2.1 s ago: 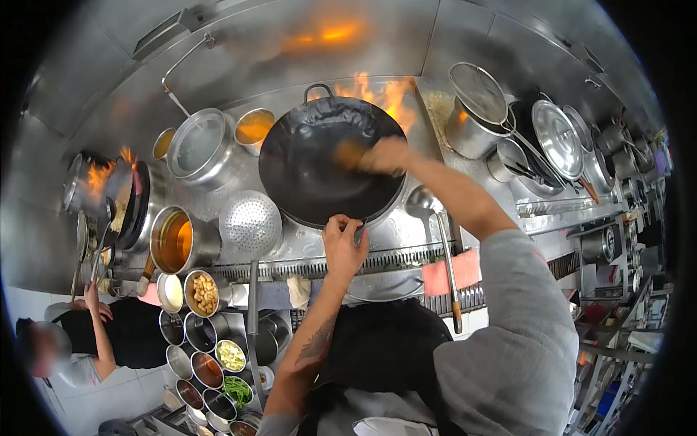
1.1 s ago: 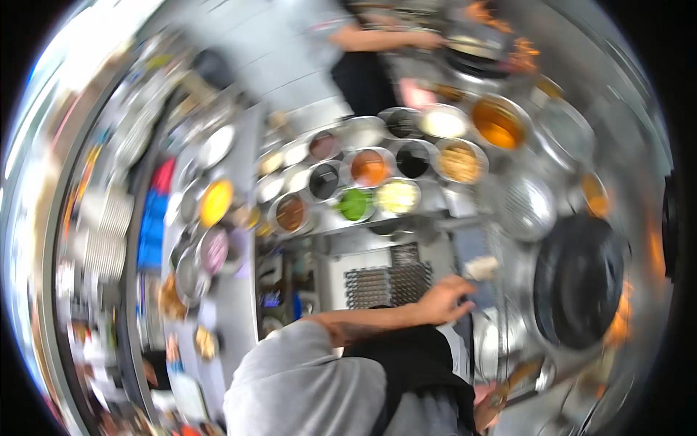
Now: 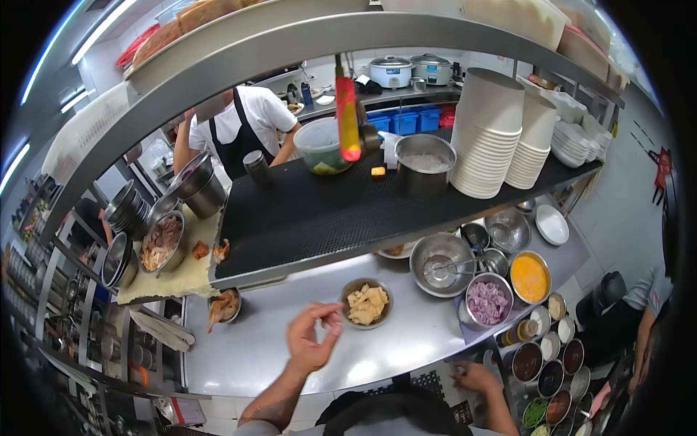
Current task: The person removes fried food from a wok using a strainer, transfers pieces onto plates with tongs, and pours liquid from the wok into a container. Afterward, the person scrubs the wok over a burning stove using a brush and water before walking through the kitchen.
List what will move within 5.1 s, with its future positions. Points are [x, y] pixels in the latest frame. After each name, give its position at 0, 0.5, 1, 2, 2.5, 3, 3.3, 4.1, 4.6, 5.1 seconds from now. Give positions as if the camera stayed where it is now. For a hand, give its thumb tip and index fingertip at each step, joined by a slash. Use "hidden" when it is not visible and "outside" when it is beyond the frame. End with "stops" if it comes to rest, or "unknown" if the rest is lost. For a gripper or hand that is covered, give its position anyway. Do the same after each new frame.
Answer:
off-white hand towel: [162, 328] [162, 328] [162, 328] [162, 328] [162, 328] [156, 311] [145, 309] [160, 289] hidden hidden
left hand: [340, 320]/[337, 303] [310, 161]/[305, 128] [276, 362]/[280, 364] outside outside [161, 394]/[159, 386] [134, 328]/[126, 309] [156, 284]/[161, 283] [193, 259]/[191, 261] [208, 197]/[208, 201]
right hand: [452, 376]/[458, 367] [440, 331]/[437, 324] [386, 353]/[376, 342] [392, 407]/[396, 400] [258, 413]/[258, 403] [154, 324]/[162, 318] [149, 321]/[154, 318] [144, 274]/[145, 273] [167, 247]/[168, 250] [196, 197]/[198, 200]

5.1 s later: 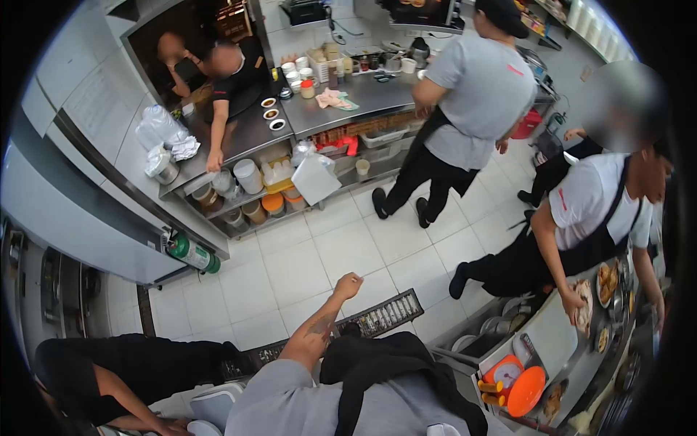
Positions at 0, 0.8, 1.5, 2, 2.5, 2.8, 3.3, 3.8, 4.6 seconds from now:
left hand: [362, 283]/[357, 285] [306, 323]/[301, 329] [356, 335]/[348, 335] [355, 351]/[352, 348] [450, 433]/[442, 426] outside outside outside outside
right hand: [422, 325]/[423, 326] [430, 310]/[430, 308] outside outside outside outside outside outside outside

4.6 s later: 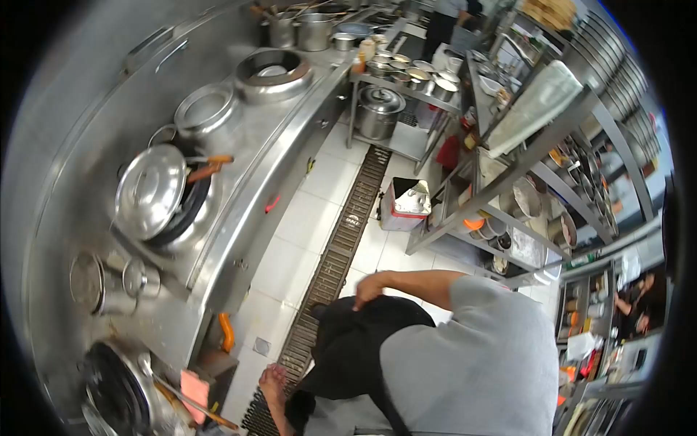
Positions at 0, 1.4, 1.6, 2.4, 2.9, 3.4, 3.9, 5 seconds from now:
square metal oil tin: hidden hidden hidden [438, 94] [438, 94] [438, 94] [438, 94] [404, 144]
left hand: [268, 365]/[275, 364] [392, 67]/[392, 71] [429, 51]/[427, 53] [433, 74]/[429, 74] [436, 74]/[431, 75] [441, 76]/[436, 77] [447, 59]/[443, 59] [416, 119]/[417, 119]
right hand: [357, 311]/[362, 306] [445, 103]/[449, 109] [461, 86]/[467, 89] [474, 91]/[481, 83] [474, 91]/[480, 83] [474, 91]/[481, 84] [475, 93]/[481, 85] [373, 200]/[371, 207]

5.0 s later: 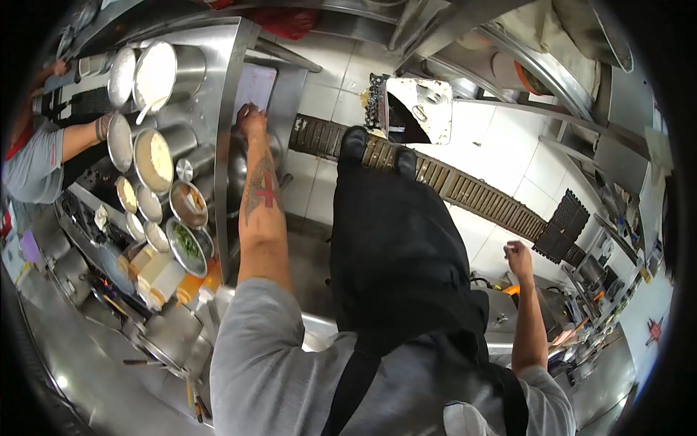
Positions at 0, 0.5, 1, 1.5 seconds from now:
square metal oil tin: [254, 89] [289, 110] [291, 110] [293, 90]
left hand: [250, 106]/[244, 102] [257, 139]/[256, 139] [268, 167]/[269, 168] [257, 110]/[257, 113]
right hand: [506, 247]/[509, 245] [483, 254]/[489, 252] [477, 241]/[482, 238] [468, 246]/[472, 245]

